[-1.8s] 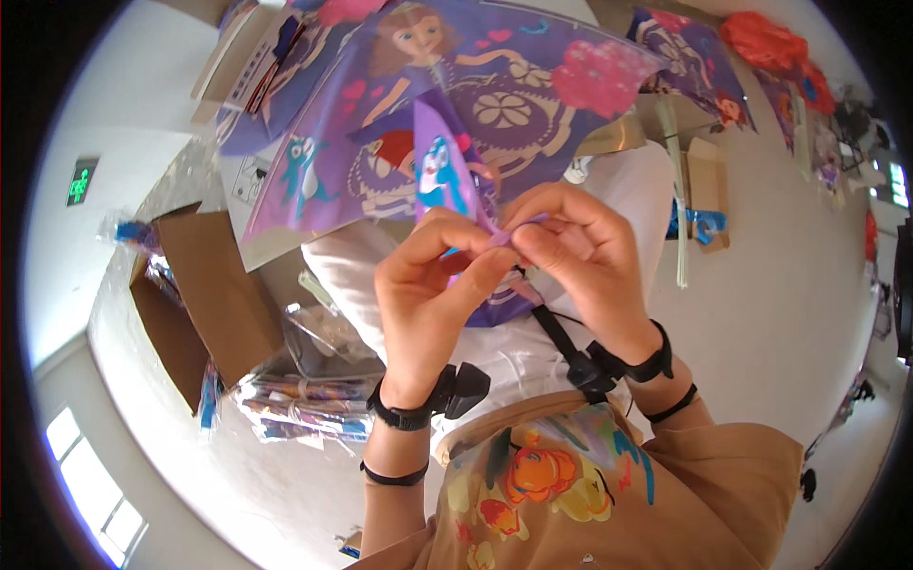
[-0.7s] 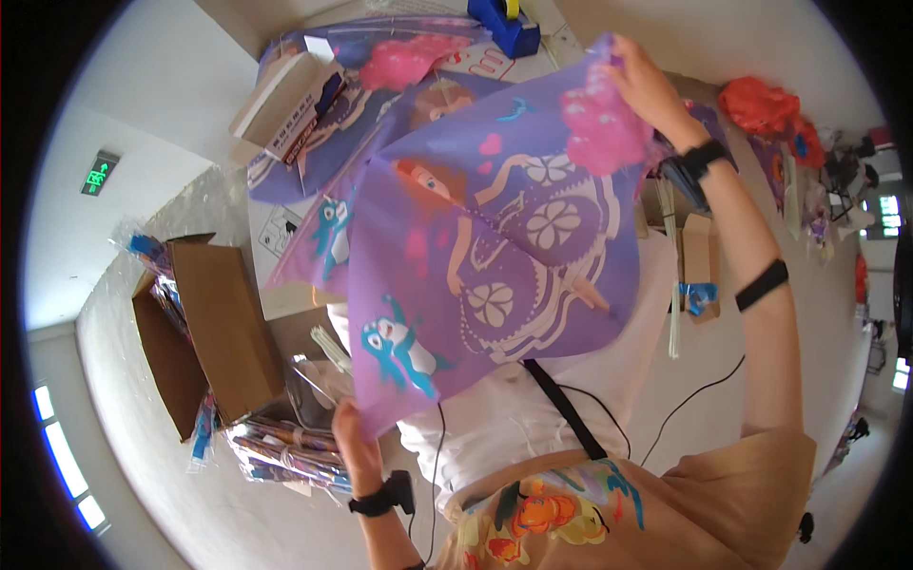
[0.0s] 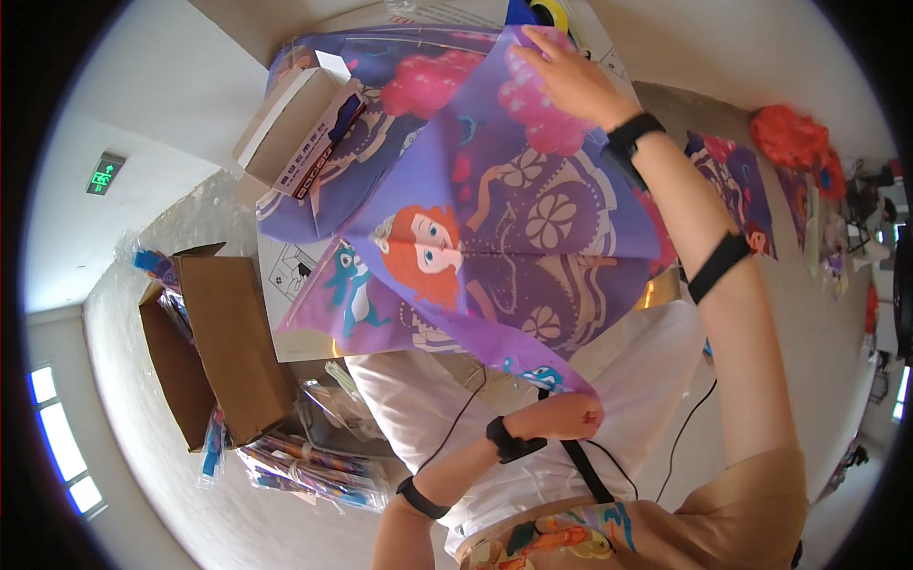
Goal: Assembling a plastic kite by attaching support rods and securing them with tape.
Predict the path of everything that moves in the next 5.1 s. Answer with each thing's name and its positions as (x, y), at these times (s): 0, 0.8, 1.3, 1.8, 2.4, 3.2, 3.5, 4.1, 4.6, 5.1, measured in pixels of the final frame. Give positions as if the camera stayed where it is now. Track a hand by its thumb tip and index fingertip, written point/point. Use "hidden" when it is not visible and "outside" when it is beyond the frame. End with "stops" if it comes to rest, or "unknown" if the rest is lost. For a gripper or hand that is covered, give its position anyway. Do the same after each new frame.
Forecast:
purple princess kite sheet: (492, 249) (526, 267) (527, 258) (528, 254) stops
left hand: (589, 423)/(584, 419) (485, 318)/(487, 284) (515, 321)/(499, 259) (524, 322)/(513, 271) (512, 315)/(511, 275) (453, 304)/(423, 266) (432, 298)/(404, 265) (500, 308)/(476, 270) (431, 311)/(392, 282) (505, 269)/(494, 234)
right hand: (546, 79)/(526, 47) (587, 296)/(587, 265) (554, 352)/(533, 327) (530, 304)/(525, 274) (527, 307)/(526, 278) (613, 266)/(646, 239) (628, 259)/(656, 234) (540, 296)/(546, 262) (635, 261)/(667, 238) (510, 255)/(511, 218)

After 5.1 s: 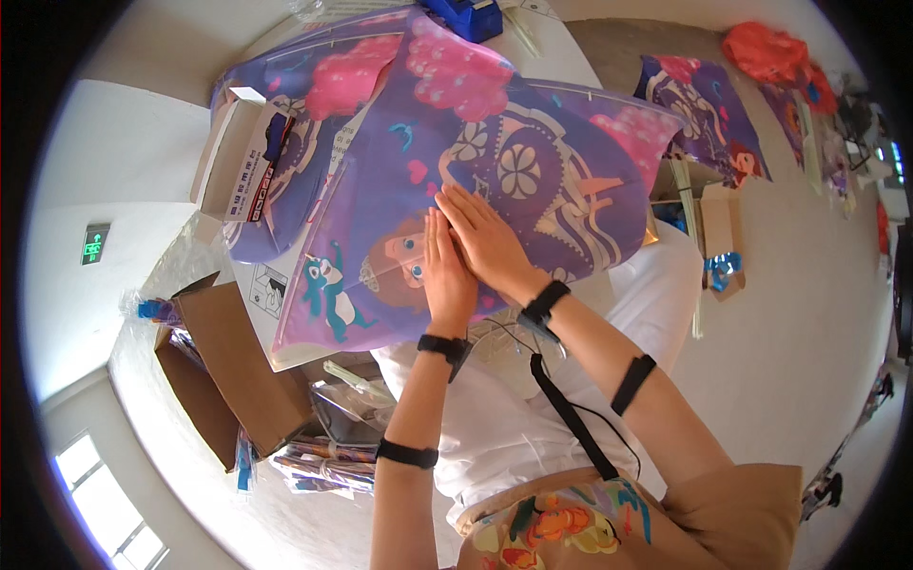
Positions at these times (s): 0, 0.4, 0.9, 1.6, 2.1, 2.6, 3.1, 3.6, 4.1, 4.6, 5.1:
thin white support rod: hidden hidden hidden hidden hidden hidden hidden (501, 287) (501, 266) (500, 267) (510, 298)
left hand: (461, 242)/(443, 209) (465, 229)/(450, 196) (417, 232)/(383, 210) (326, 337)/(311, 330) (349, 361)/(346, 359) (312, 383)/(311, 382) (203, 410)/(208, 399) (264, 179)/(265, 177) (259, 197)/(259, 196) (263, 190)/(264, 190) (242, 181)/(243, 183)
right hand: (462, 227)/(454, 190) (461, 214)/(455, 178) (581, 162)/(592, 132) (635, 152)/(649, 123) (585, 383)/(579, 358) (539, 388)/(531, 362) (408, 436)/(391, 415) (550, 335)/(540, 333) (549, 310)/(539, 309) (549, 312)/(540, 312) (561, 318)/(548, 312)

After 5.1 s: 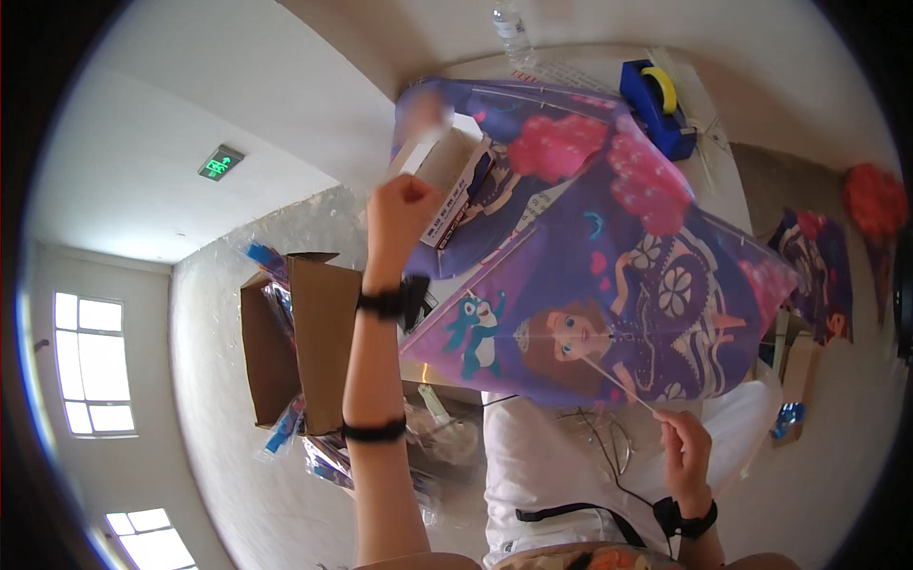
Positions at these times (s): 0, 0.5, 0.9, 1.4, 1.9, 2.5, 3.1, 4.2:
thin white support rod: (632, 395) (581, 483) (574, 499) (556, 442) (585, 337) (589, 335) (591, 335) (606, 332)
left hand: (425, 203)/(423, 204) (500, 474)/(500, 467) (498, 493)/(492, 484) (558, 446)/(555, 436) (522, 373)/(524, 343) stops
right hand: (666, 422)/(657, 415) (646, 489)/(641, 480) (646, 507)/(641, 499) (599, 448)/(602, 447) (605, 337)/(604, 335) (603, 336)/(603, 335) (600, 337)/(599, 332) (611, 334)/(607, 326)

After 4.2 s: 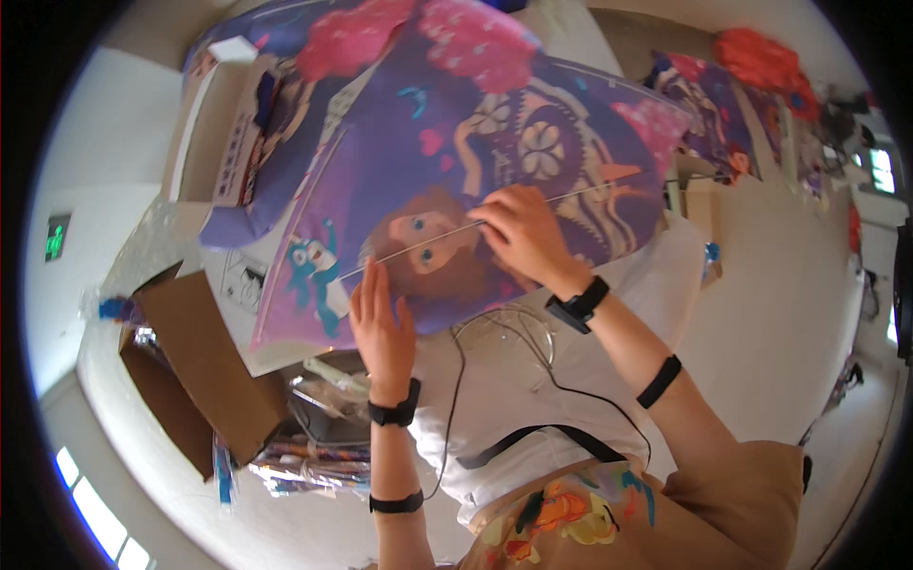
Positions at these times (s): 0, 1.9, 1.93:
left hand: (394, 304)/(379, 267) (448, 297)/(427, 247) (448, 297)/(427, 247)
right hand: (485, 224)/(477, 215) (536, 204)/(531, 202) (535, 204)/(531, 202)

